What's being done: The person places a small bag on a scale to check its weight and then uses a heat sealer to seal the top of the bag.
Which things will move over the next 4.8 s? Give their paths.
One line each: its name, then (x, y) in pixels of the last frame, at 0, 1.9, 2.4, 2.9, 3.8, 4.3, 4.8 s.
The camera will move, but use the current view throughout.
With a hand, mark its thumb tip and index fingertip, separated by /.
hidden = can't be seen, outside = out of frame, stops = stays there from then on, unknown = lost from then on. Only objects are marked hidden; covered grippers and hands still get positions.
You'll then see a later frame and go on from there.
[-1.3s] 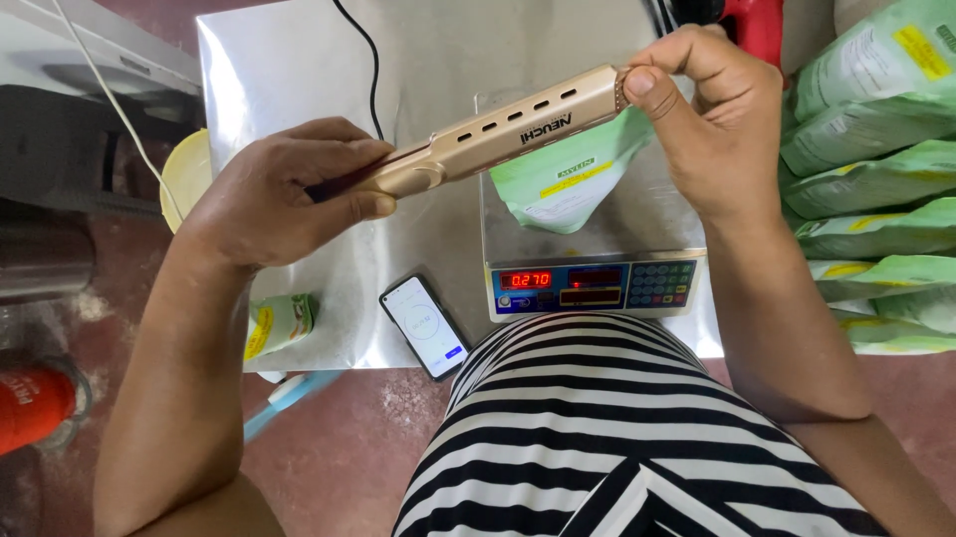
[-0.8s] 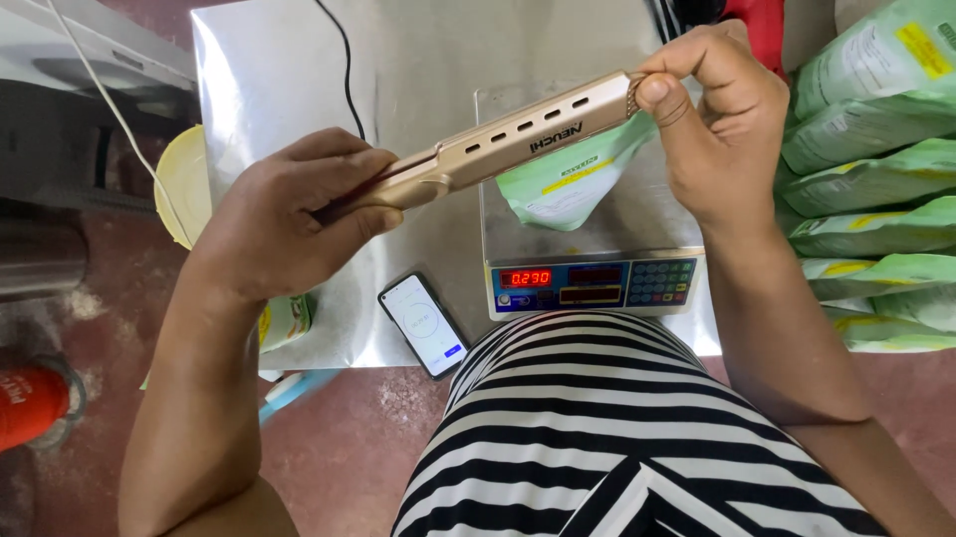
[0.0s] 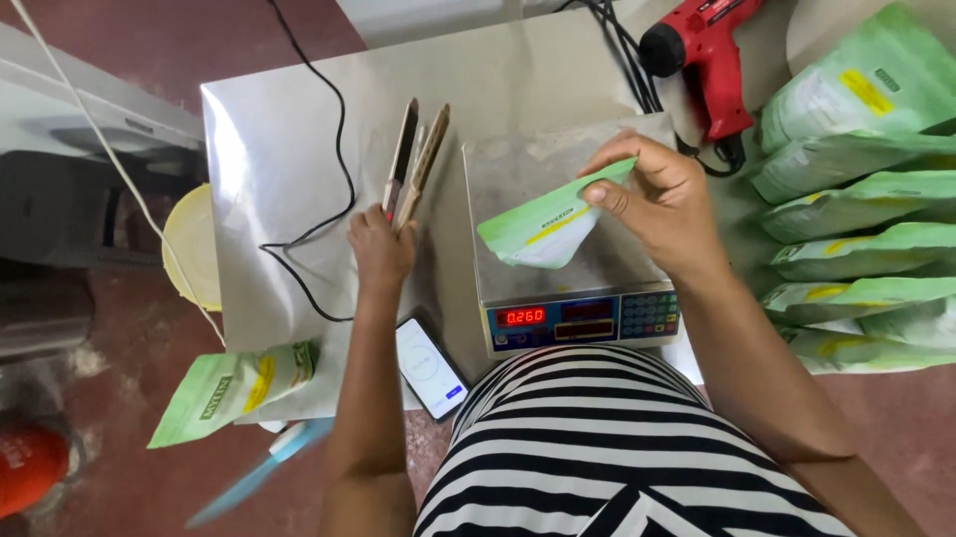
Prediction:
gold hair straightener used as heat sealer: (412, 172) (413, 199) (413, 199) (413, 199) (413, 199) (413, 199) (419, 187)
green pouch with yellow label: (553, 224) hidden hidden (756, 237) stops
green pouch with yellow label: (242, 388) (242, 388) (264, 379) (373, 309) (552, 234) (544, 239) (555, 239)
left hand: (411, 227)/(382, 215) (236, 335)/(142, 354) (229, 381)/(217, 388) (326, 308)/(321, 333) (495, 227)/(497, 244) (481, 247)/(484, 266) (437, 233)/(384, 213)

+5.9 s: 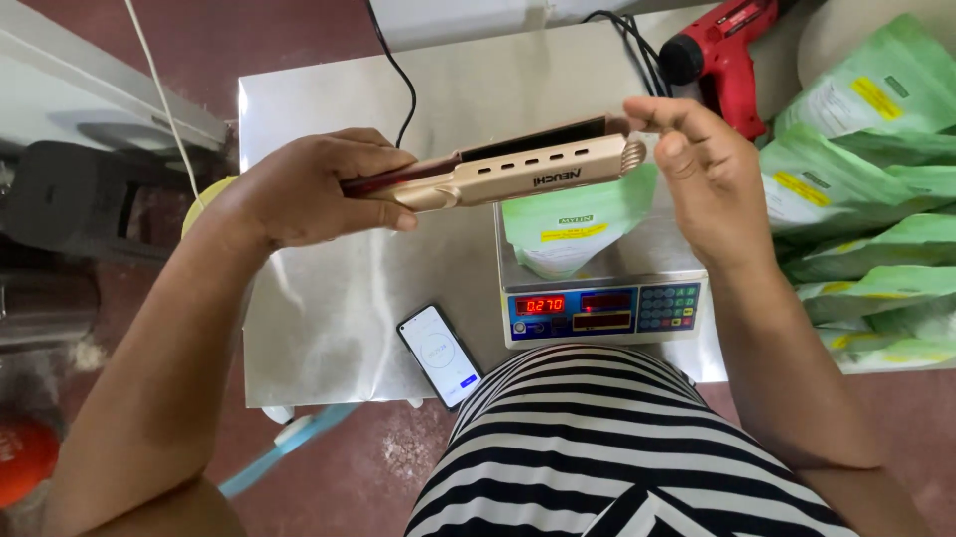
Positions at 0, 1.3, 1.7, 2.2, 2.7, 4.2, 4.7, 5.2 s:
gold hair straightener used as heat sealer: (485, 173) (489, 172) (488, 176) (521, 156) (530, 166) (529, 174) (521, 165) (521, 163)
left hand: (413, 221)/(420, 192) (416, 209)/(422, 194) (411, 215)/(418, 180) (442, 196)/(411, 186) (457, 198)/(445, 184) (457, 207)/(446, 205) (445, 201)/(436, 192) (447, 197)/(442, 188)
right hand: (664, 137)/(630, 106) (631, 132)/(630, 139) (634, 138)/(631, 143) (690, 122)/(668, 87) (686, 131)/(669, 123) (672, 127)/(668, 135) (678, 126)/(661, 146) (674, 126)/(665, 153)

